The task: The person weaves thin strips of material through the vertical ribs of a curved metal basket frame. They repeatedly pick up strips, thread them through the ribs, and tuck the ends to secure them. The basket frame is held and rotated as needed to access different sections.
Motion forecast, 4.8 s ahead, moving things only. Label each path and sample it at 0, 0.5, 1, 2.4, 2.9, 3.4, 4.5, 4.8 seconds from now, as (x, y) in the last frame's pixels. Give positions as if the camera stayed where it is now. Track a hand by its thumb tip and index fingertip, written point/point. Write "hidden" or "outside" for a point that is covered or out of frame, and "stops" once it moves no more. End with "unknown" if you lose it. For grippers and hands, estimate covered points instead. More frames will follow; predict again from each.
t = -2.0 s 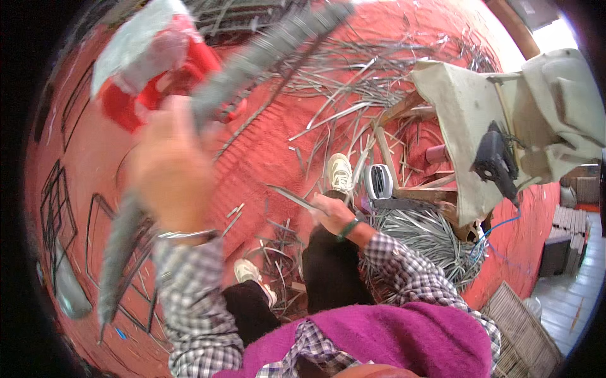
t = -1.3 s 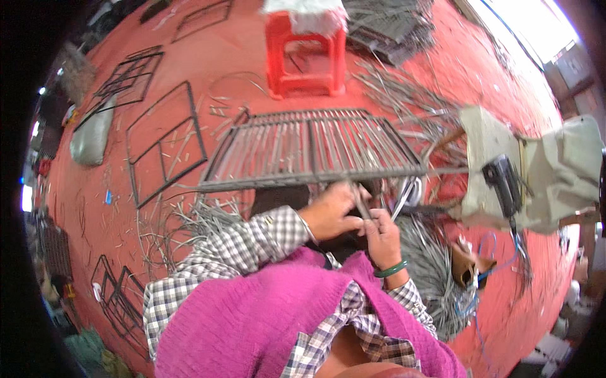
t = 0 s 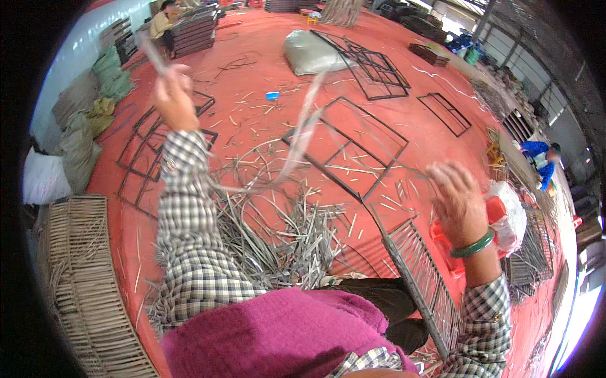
curved ribbed metal basket frame: (423, 279) (441, 284) (432, 283) (433, 261) (427, 258) (429, 264) (434, 273) (433, 270)
long grey weaving strip: (298, 146) (430, 274) (398, 309) (414, 246) (406, 254) (433, 258) (405, 218) (395, 227)
left hand: (170, 73)/(186, 71) (414, 279)/(405, 293) (381, 215)/(381, 217) (410, 248)/(401, 252) (400, 237)/(397, 246) (396, 210)/(395, 218) (400, 220)/(400, 233) (394, 195)/(394, 200)
right hand: (433, 197)/(429, 166) (435, 277)/(426, 268) (475, 371)/(476, 369) (408, 258)/(406, 259) (420, 272)/(418, 274) (440, 276)/(437, 276) (412, 240)/(411, 240) (406, 251)/(403, 250)

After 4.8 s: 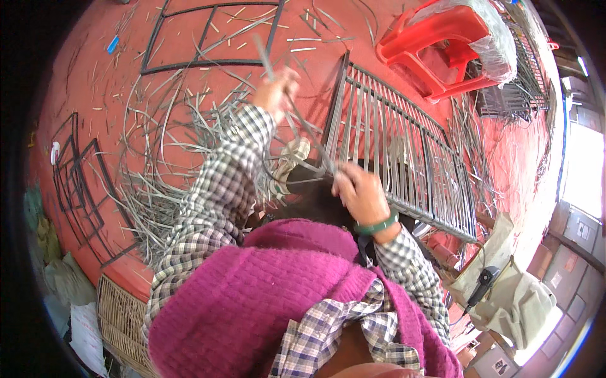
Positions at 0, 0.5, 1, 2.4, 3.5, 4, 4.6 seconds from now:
long grey weaving strip: (305, 130) (332, 174) (328, 167) (327, 157) (330, 163) (357, 182) (396, 154)
left hand: (282, 69)/(288, 75) (315, 79)/(322, 84) (317, 68)/(324, 71) (317, 80)/(323, 79) (310, 103)/(312, 103) (336, 161)/(330, 153) (335, 138)/(325, 146)
right hand: (339, 177)/(334, 171) (375, 223)/(369, 221) (372, 218)/(368, 216) (357, 205)/(355, 204) (363, 203)/(358, 203) (386, 214)/(381, 216) (521, 232)/(523, 218)

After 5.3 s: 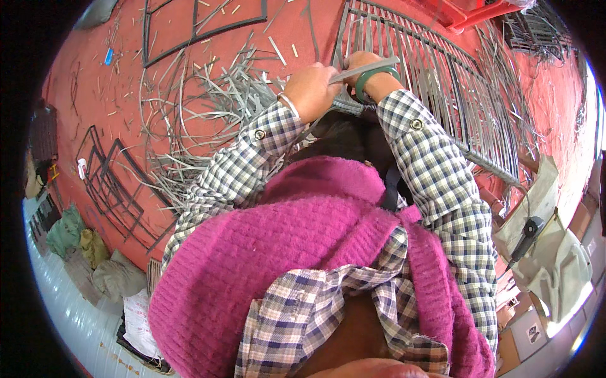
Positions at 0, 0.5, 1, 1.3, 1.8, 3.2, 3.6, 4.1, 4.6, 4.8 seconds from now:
curved ribbed metal basket frame: (431, 80) (436, 84) (429, 82) (425, 70) (419, 64) (414, 69) (418, 76) (428, 69) (429, 67) (434, 70)
long grey weaving strip: (365, 70) (358, 57) (371, 111) (358, 95) (374, 101) (373, 118) (371, 90) (372, 71) (383, 59) (411, 47)
left hand: (341, 81)/(335, 77) (344, 82)/(329, 83) (349, 107)/(336, 103) (341, 104)/(328, 101) (305, 52)/(301, 51) (328, 14)/(331, 12) (339, 60)/(336, 54) (343, 89)/(342, 79) (340, 88)/(337, 81) (347, 87)/(349, 70)
right hand: (342, 80)/(349, 72) (386, 78)/(380, 65) (384, 109)/(380, 108) (387, 105)/(382, 105) (387, 115)/(383, 115) (381, 123)/(378, 125) (386, 113)/(379, 117) (388, 93)/(382, 98) (421, 92)/(417, 94) (548, 137)/(543, 139)

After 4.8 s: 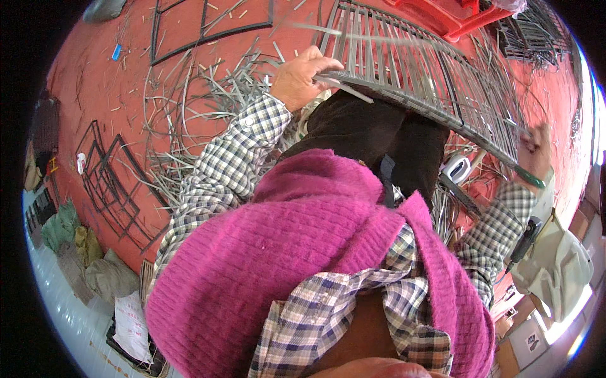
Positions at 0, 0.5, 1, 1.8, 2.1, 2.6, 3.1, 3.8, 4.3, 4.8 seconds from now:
long grey weaving strip: (398, 43) (450, 124) (371, 86) (374, 89) (376, 86) (359, 95) (365, 91) (391, 69) (362, 91) (364, 88)
left hand: (337, 83)/(339, 67) (346, 88)/(347, 72) (347, 88)/(346, 73) (349, 90)/(347, 77) (352, 86)/(354, 75) (347, 84)/(339, 76) (351, 82)/(346, 74) (343, 89)/(339, 76) (360, 94)/(354, 86) (354, 88)/(356, 81)
right hand: (541, 126)/(536, 128) (564, 201)/(561, 195) (409, 88)/(395, 84) (404, 89)/(402, 84) (412, 76)/(409, 72) (352, 53)/(359, 56) (387, 58)/(381, 57) (412, 59)/(403, 57) (364, 62)/(370, 62) (378, 55)/(385, 45)

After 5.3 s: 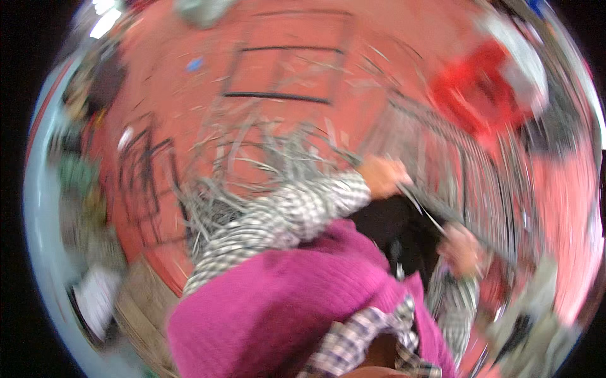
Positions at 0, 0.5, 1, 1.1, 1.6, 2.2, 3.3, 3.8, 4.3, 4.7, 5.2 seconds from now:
curved ribbed metal basket frame: (440, 170) (440, 177) (429, 162) (434, 164) (432, 170) (431, 168) (432, 151) (431, 166) stops
long grey weaving strip: (421, 210) (432, 199) (430, 195) (436, 201) (407, 162) (406, 172) (478, 234) (475, 227) (420, 194) (425, 194) (406, 185)
left hand: (402, 188)/(408, 183) (388, 173)/(391, 162) (374, 156)/(373, 151) (370, 138)/(370, 137) (390, 177)/(386, 168) (392, 173)/(390, 166) (408, 195)/(413, 188) (408, 190)/(410, 184) (413, 173)/(413, 169) (411, 193)/(416, 185) (412, 187)/(408, 178)
right hand: (434, 232)/(428, 233) (467, 240)/(470, 228) (416, 190)/(416, 183) (414, 188)/(413, 185) (411, 152)/(416, 159) (427, 158)/(422, 156) (552, 272)/(553, 268) (572, 268)/(571, 263) (444, 200)/(439, 196) (436, 200)/(434, 198) (415, 174)/(418, 169)

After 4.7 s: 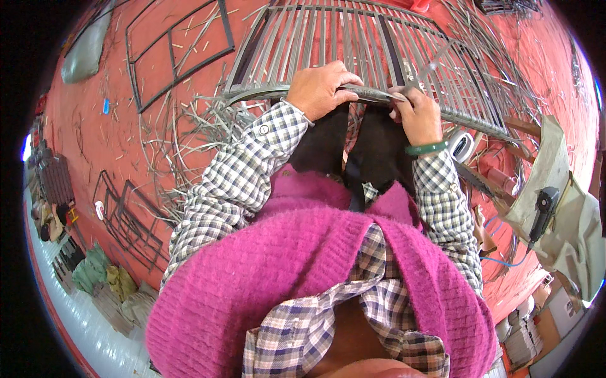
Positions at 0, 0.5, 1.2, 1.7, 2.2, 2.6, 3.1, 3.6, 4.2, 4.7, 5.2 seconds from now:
curved ribbed metal basket frame: (367, 57) (368, 55) (372, 55) (379, 56) (369, 46) (366, 51) (366, 54) (370, 64) (377, 66) (373, 66) (375, 70)
long grey weaving strip: (374, 92) (351, 88) (407, 63) (380, 39) (397, 19) (396, 22) (376, 78) (409, 95) (410, 124) (386, 98) (428, 106)
left hand: (356, 98)/(358, 85) (355, 90)/(346, 81) (367, 96)/(367, 88) (385, 99)/(374, 89) (389, 93)/(380, 86) (376, 90)/(368, 82) (368, 89)/(360, 84) (363, 94)/(358, 86) (390, 116)/(389, 105) (393, 115)/(387, 102) (387, 114)/(384, 100)
right hand: (392, 93)/(389, 92) (359, 70)/(361, 63) (412, 90)/(403, 94) (377, 67)/(382, 59) (385, 56)/(391, 49) (379, 61)/(386, 58) (385, 55)/(389, 58) (459, 139)/(453, 131) (436, 130)/(423, 130) (390, 88)/(397, 84) (434, 130)/(423, 125)

